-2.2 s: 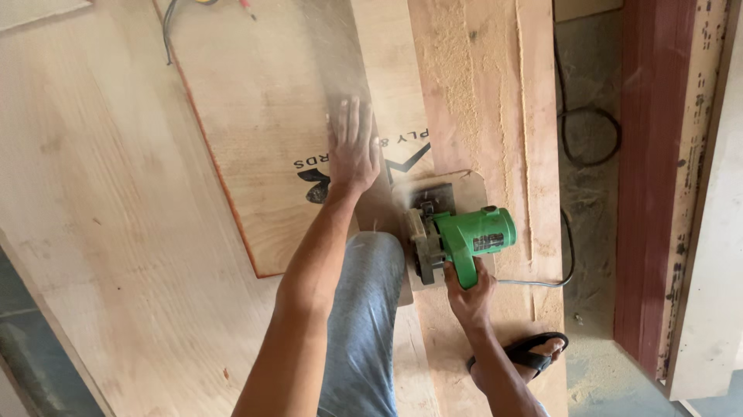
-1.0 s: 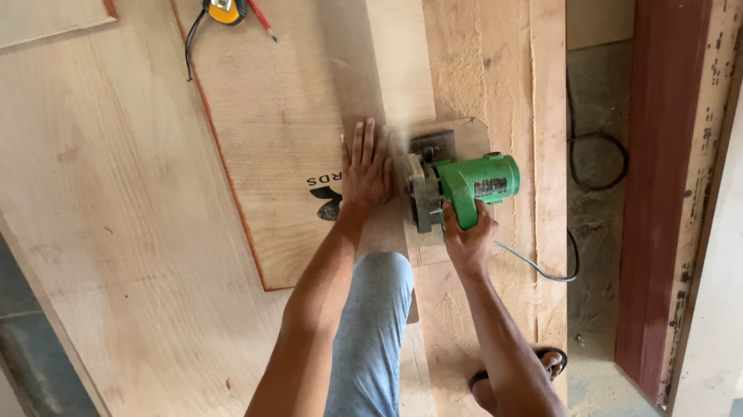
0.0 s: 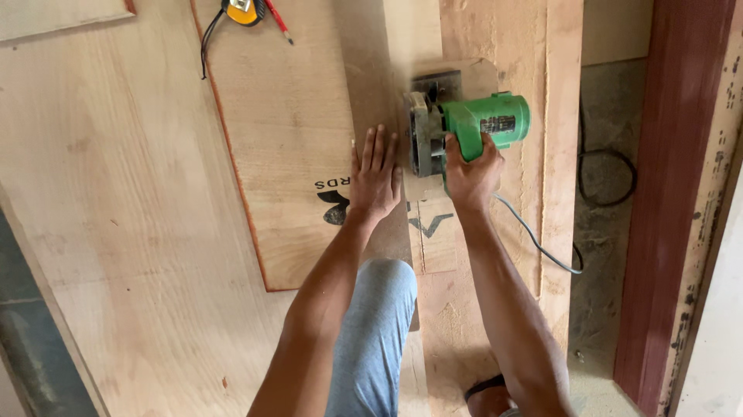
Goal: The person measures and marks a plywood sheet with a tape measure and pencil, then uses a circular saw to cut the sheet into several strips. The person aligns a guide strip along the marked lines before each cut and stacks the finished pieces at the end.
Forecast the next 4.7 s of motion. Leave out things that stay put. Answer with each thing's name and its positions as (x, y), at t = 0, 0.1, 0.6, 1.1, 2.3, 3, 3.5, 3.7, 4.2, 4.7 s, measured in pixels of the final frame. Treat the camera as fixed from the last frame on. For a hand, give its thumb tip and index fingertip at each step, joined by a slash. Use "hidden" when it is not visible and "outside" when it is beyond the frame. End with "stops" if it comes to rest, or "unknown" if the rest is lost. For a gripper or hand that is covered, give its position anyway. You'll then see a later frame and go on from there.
green circular saw: (467, 124) (466, 115) (462, 91) (463, 77) outside outside outside outside outside outside
long brown guide strip: (374, 130) (374, 128) (373, 125) (362, 85) (355, 52) outside outside outside outside outside
left hand: (398, 165)/(394, 135) (397, 165)/(393, 134) (399, 163)/(393, 132) (376, 48)/(370, 9) (372, 28)/outside (368, 1)/outside outside outside outside outside
right hand: (452, 135)/(459, 142) (451, 127)/(461, 132) (451, 98)/(454, 107) (446, 106)/(449, 115) outside outside outside outside outside outside

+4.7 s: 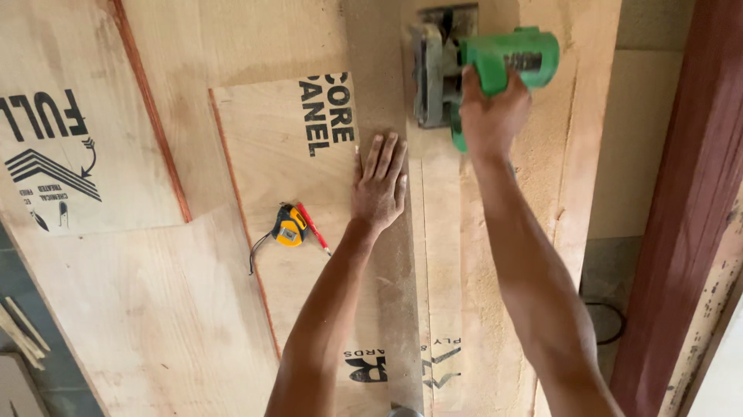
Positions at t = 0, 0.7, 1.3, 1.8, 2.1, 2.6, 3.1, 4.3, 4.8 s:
green circular saw: (483, 66) (585, 108) (588, 161) (558, 244) stops
long brown guide strip: (385, 208) (381, 203) (380, 233) (383, 297) (396, 295) (384, 354) (399, 374) (413, 257) (277, 218)
narrow pale plywood strip: hidden (413, 228) (413, 228) (413, 228) (430, 206) (457, 199) (478, 237) (552, 228) (552, 228)
left hand: (403, 177)/(402, 142) (399, 178)/(398, 143) (394, 171)/(395, 136) (401, 240)/(391, 214) (408, 329)/(405, 304) (399, 341)/(399, 326) (395, 387)/(391, 378) (383, 377)/(388, 374) (267, 363)/(276, 354)
right hand: (470, 69)/(472, 80) (622, 142)/(600, 130) (583, 176)/(562, 167) (471, 319)/(481, 306) (443, 363)/(457, 352) (435, 348)/(459, 341) (439, 398)/(458, 375) (402, 382)/(408, 380) (371, 390)/(372, 387)

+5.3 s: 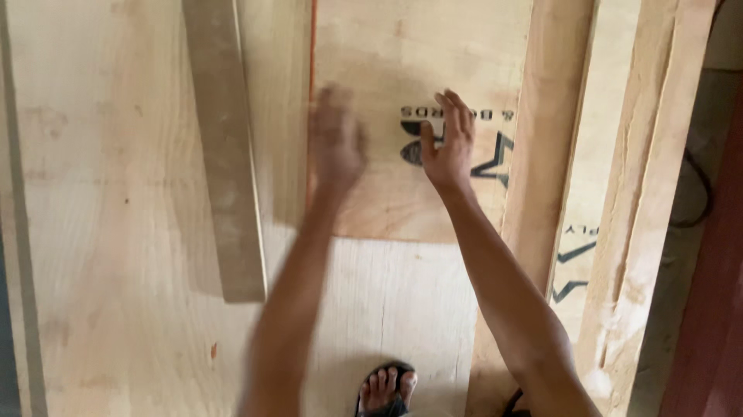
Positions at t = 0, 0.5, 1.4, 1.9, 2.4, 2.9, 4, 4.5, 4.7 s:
yellow and black tape measure: outside outside (413, 57) (446, 231) (439, 277) (468, 240) (539, 218) (542, 209) (545, 218)
red pencil: outside outside (406, 44) (464, 203) (430, 253) (465, 224) (564, 180) (556, 177) (562, 197)
left hand: (354, 122)/(344, 90) (396, 142)/(378, 111) (373, 136)/(352, 104) (441, 218)/(430, 194) (413, 225)/(426, 229) (353, 218)/(358, 223) (436, 239)/(435, 215) stops
right hand: (430, 123)/(439, 98) outside (394, 96)/(414, 40) (438, 207)/(447, 187) (414, 257)/(429, 227) (459, 230)/(466, 220) (547, 186)/(558, 187) (520, 197)/(538, 190) (530, 212)/(542, 202)

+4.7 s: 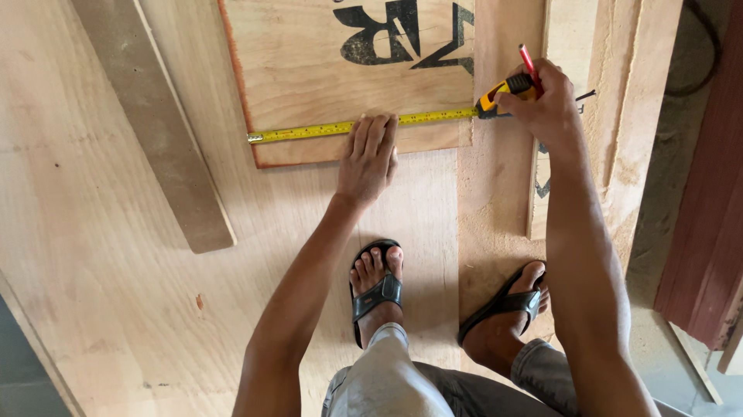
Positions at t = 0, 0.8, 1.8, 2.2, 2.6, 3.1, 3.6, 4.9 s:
yellow and black tape measure: (505, 96) (506, 77) stops
red pencil: (531, 68) (472, 75) (448, 101) (448, 99) (449, 99) (449, 98) (450, 100) (450, 86)
right hand: (500, 98)/(514, 83) (456, 70)/(446, 89) (420, 102)/(429, 104) (421, 101)/(432, 106) (422, 103)/(431, 106) (422, 105)/(431, 108) (423, 102)/(430, 103) (425, 82)/(430, 84)

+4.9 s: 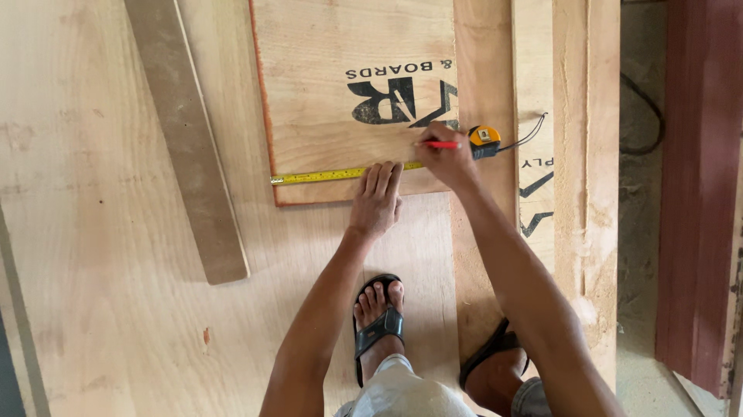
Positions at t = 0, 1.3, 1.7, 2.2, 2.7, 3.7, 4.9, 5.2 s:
yellow and black tape measure: (483, 141) (445, 167) (390, 201) (390, 191) (339, 169) (320, 178) (246, 172) (247, 178)
red pencil: (439, 145) (477, 180) (432, 203) (449, 184) (486, 167) (471, 169) stops
left hand: (396, 196)/(398, 163) (423, 195)/(419, 176) (393, 185)/(364, 148) (408, 199)/(389, 155) (349, 177)/(347, 154) (377, 166)/(381, 154) (269, 174)/(263, 160) (357, 162)/(353, 153)
right hand: (419, 142)/(423, 144) (444, 180)/(461, 159) (409, 191)/(406, 174) (420, 183)/(418, 165) (465, 148)/(465, 140) (463, 148)/(457, 140) (453, 146)/(450, 140) (456, 145)/(454, 139)

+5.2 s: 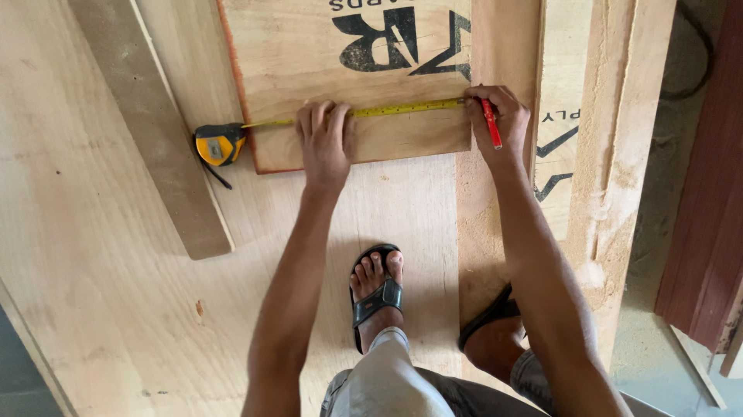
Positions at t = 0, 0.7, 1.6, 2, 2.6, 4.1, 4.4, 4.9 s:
red pencil: (491, 123) (453, 144) (451, 123) (451, 123) (452, 123) (451, 124) (451, 125) (467, 117)
right hand: (473, 98)/(470, 91) (440, 121)/(437, 112) (428, 118)/(423, 111) (429, 118)/(423, 110) (431, 119)/(424, 113) (430, 121)/(423, 114) (428, 122)/(422, 115) (445, 116)/(437, 109)

